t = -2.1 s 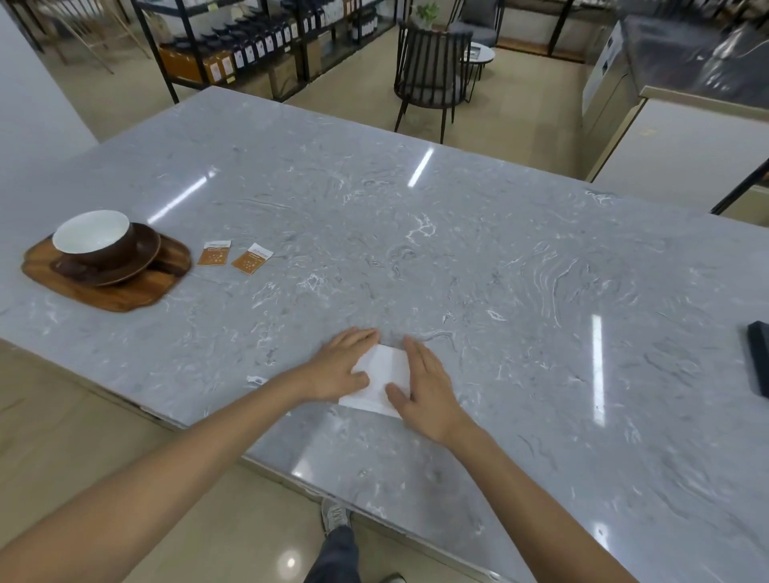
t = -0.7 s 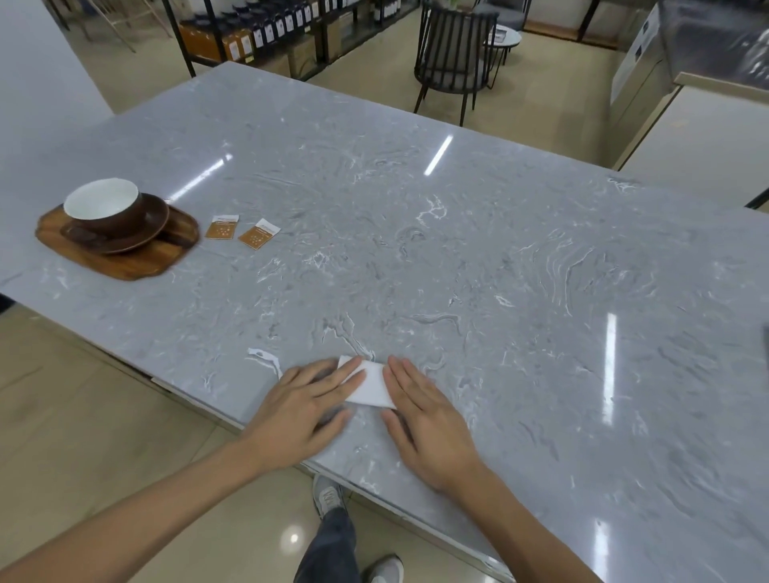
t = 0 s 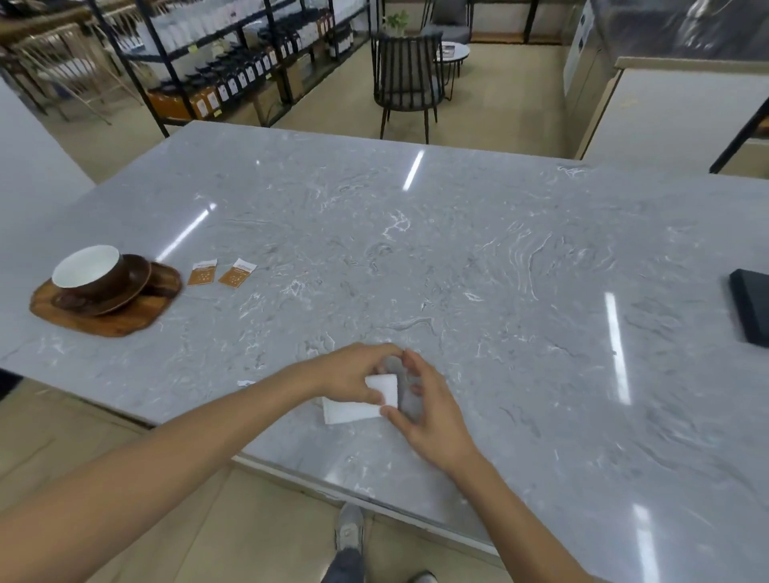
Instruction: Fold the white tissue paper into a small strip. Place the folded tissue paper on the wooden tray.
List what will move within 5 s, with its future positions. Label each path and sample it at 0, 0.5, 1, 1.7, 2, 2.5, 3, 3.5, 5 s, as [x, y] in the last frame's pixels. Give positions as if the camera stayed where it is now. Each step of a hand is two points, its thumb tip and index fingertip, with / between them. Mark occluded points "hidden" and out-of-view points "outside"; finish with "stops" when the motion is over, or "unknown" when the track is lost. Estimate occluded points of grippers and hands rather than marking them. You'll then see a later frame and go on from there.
white tissue paper: [364, 400] [340, 377] [177, 412] outside outside outside outside [22, 276] [53, 278]
left hand: [381, 403]/[408, 360] [326, 363]/[336, 345] [138, 411]/[142, 418] outside outside outside outside [32, 269]/[42, 259] [72, 262]/[92, 252]
right hand: [380, 407]/[406, 351] [341, 394]/[345, 383] [208, 398]/[211, 393] outside outside outside outside [4, 294]/[17, 285] [17, 301]/[33, 285]

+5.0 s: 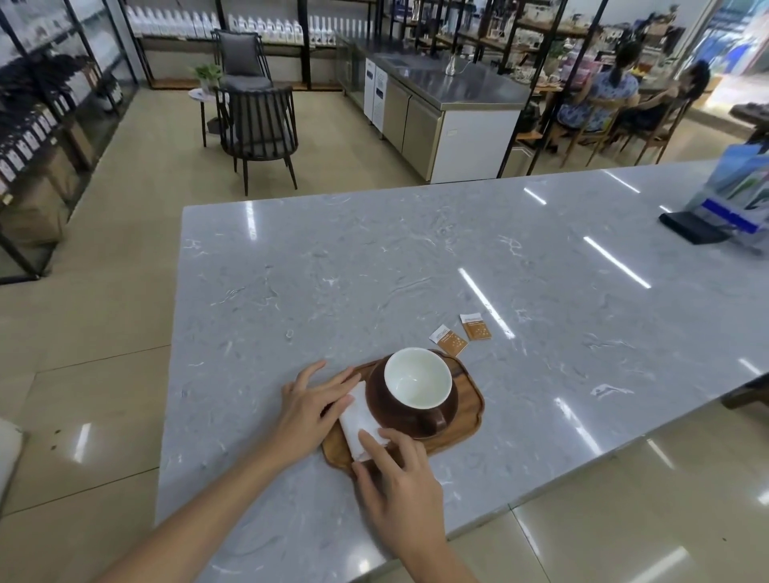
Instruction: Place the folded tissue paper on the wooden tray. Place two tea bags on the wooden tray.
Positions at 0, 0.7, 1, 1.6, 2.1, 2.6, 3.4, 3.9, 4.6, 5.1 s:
orange and white tea bag: [448, 340] [448, 340] [444, 337] [450, 307] [456, 282] [475, 299] [521, 336] [517, 369] [473, 381] [473, 380]
orange and white tea bag: [475, 327] [475, 327] [475, 327] [475, 327] [475, 327] [474, 326] [528, 333] [517, 369] [472, 380] [472, 380]
left hand: [349, 396]/[360, 374] [377, 324]/[379, 314] [401, 326]/[398, 324] [454, 307]/[450, 304] [456, 290]/[455, 283] [468, 303]/[473, 299] [513, 337]/[515, 328] [514, 380]/[504, 365] [477, 409]/[467, 398] [482, 401]/[474, 394]
right hand: [354, 471]/[358, 441] [460, 332]/[460, 325] [447, 340]/[448, 327] [453, 303]/[452, 304] [471, 282]/[469, 284] [475, 329]/[476, 314] [529, 331]/[521, 320] [513, 355]/[506, 356] [463, 367]/[462, 366] [458, 363]/[459, 366]

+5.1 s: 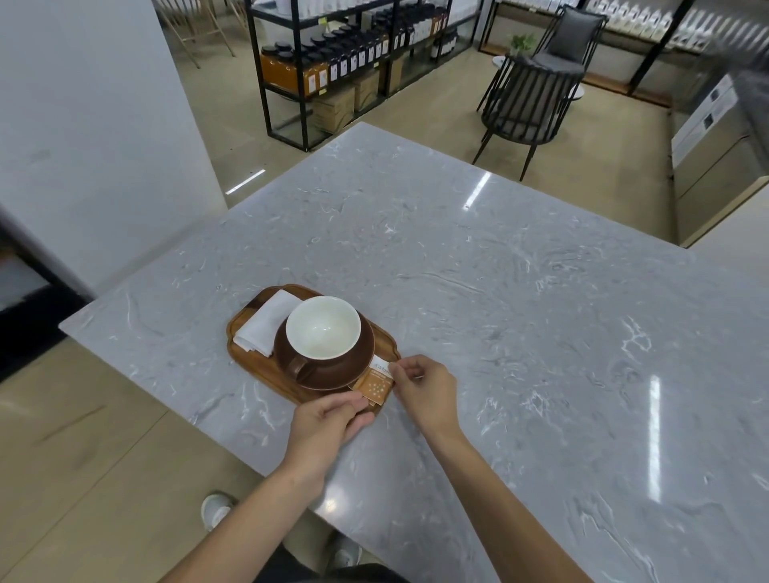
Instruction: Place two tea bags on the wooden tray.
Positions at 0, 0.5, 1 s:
left hand: [360, 402]/[364, 392] [357, 403]/[362, 393] [342, 363]/[351, 372]
right hand: [394, 364]/[395, 369] [389, 365]/[395, 372] [404, 331]/[407, 342]

